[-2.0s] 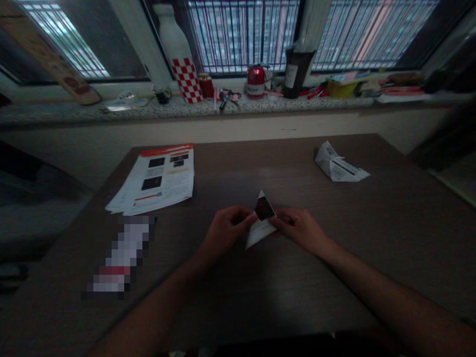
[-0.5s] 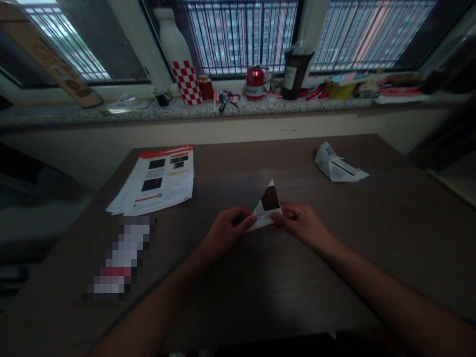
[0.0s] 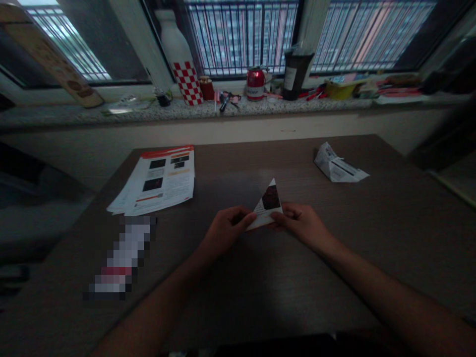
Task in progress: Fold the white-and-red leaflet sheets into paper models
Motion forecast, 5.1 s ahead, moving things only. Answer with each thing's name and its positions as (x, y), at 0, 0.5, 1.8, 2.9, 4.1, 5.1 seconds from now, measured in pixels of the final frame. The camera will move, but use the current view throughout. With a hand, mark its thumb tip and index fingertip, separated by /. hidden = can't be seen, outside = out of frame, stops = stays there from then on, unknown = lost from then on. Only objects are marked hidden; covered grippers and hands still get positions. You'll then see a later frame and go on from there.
folded leaflet paper boat: (268, 208) (272, 201) (274, 200) (274, 200) (275, 200) (267, 216)
left hand: (257, 215)/(253, 224) (254, 213)/(250, 226) (249, 213)/(252, 204) (245, 211)/(244, 211) (251, 209)/(246, 222) (255, 219)/(253, 226)
right hand: (271, 215)/(268, 217) (274, 209)/(273, 212) (274, 210)/(270, 211) (272, 211)/(268, 212) (273, 210)/(274, 215) (270, 220)/(270, 229)

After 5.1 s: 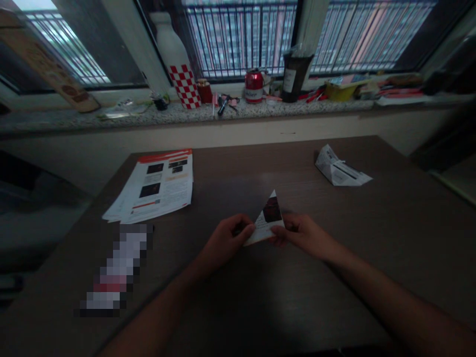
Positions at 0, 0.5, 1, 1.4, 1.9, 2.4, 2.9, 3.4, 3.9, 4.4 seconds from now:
folded leaflet paper boat: (268, 222) (261, 225) (255, 236) (255, 237) (255, 233) (256, 215) (264, 221) (263, 226) stops
left hand: (255, 226)/(253, 233) (257, 223)/(252, 232) (253, 219)/(250, 228) (249, 215)/(249, 222) (250, 216)/(249, 217) (250, 220)/(249, 221) (264, 229)/(261, 225) (265, 227)/(263, 211) (265, 228)/(264, 211) (255, 221)/(259, 208)
right hand: (271, 228)/(271, 236) (270, 229)/(267, 237) (266, 235)/(263, 245) (266, 233)/(263, 244) (267, 230)/(263, 240) (271, 217)/(270, 214) (267, 227)/(265, 208) (264, 234)/(260, 211) (264, 235)/(261, 213) (274, 224)/(265, 212)

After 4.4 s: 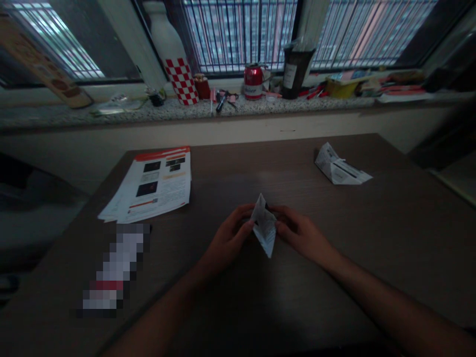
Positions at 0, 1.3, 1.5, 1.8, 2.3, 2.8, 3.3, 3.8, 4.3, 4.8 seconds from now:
folded leaflet paper boat: (264, 225) (264, 230) (263, 230) (264, 230) (263, 230) (262, 230) (262, 229) (263, 230) (266, 240) (265, 241)
left hand: (255, 221)/(258, 208) (245, 232)/(264, 222) (246, 234)/(265, 222) (251, 239)/(264, 229) (252, 243)/(262, 237) (260, 243)/(262, 235) (261, 246)/(257, 223) (263, 246)/(259, 218) (261, 228)/(260, 227) (264, 229)/(261, 230)
right hand: (274, 224)/(265, 211) (278, 226)/(265, 220) (277, 228)/(264, 223) (276, 230)/(263, 225) (278, 237)/(262, 233) (268, 240)/(263, 233) (269, 232)/(262, 218) (269, 222)/(266, 218) (266, 226)/(265, 229) (265, 231)/(263, 235)

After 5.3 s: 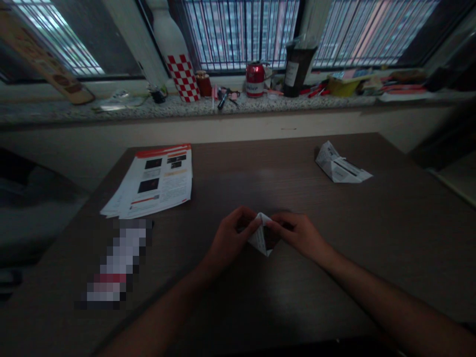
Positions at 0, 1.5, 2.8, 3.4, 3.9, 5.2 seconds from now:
left hand: (261, 220)/(257, 223) (255, 217)/(252, 219) (263, 227)/(261, 229) (260, 223)/(257, 226) (254, 217)/(251, 220) (252, 215)/(250, 219)

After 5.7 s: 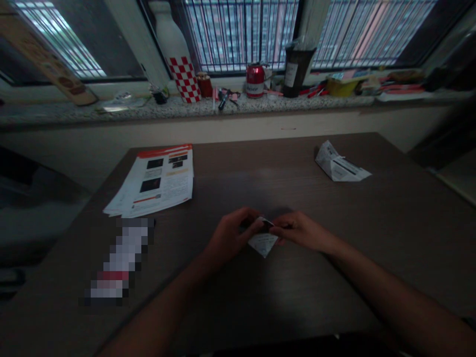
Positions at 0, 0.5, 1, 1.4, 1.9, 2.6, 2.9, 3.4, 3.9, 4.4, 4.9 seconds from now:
folded leaflet paper boat: (264, 238) (263, 239) (263, 232) (264, 228) (264, 229) (266, 225) (267, 224) (266, 224) (265, 218) stops
left hand: (261, 223)/(260, 223) (258, 221)/(257, 226) (254, 218)/(254, 222) (253, 219)/(250, 224) (256, 228)/(264, 221) (262, 233)/(266, 215) (261, 233)/(268, 220) (262, 237)/(267, 220) (266, 240)/(267, 214) (263, 247)/(271, 224) (260, 248)/(271, 227)
right hand: (269, 231)/(272, 241) (270, 227)/(271, 238) (270, 218)/(266, 215) (269, 224)/(262, 212) (269, 226)/(259, 213) (270, 219)/(261, 208) (270, 219)/(260, 207) (272, 223)/(261, 208) (272, 226)/(262, 202) (269, 235)/(261, 207) (273, 228)/(263, 207)

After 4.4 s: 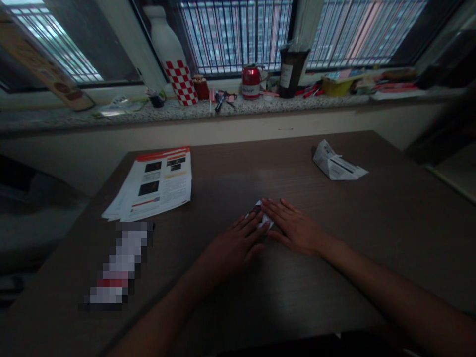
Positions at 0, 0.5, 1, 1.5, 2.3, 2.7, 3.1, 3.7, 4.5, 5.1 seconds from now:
folded leaflet paper boat: (263, 216) (264, 216) (263, 218) (264, 215) (265, 235) (265, 237) (265, 233) (256, 211) (258, 209) (262, 210)
left hand: (263, 247)/(270, 224) (260, 248)/(270, 227) (257, 233)/(261, 222) (257, 224)/(261, 219) (262, 222)/(262, 228) (264, 222)/(261, 228) (262, 220)/(259, 226) (228, 198)/(228, 202) (226, 206)/(225, 211) (239, 218)/(257, 207)
right hand: (268, 235)/(260, 207) (273, 228)/(262, 207) (272, 227)/(262, 213) (275, 222)/(264, 214) (268, 223)/(266, 228) (267, 224)/(266, 229) (268, 222)/(266, 229) (283, 200)/(283, 197) (287, 199)/(286, 198) (287, 201)/(286, 201)

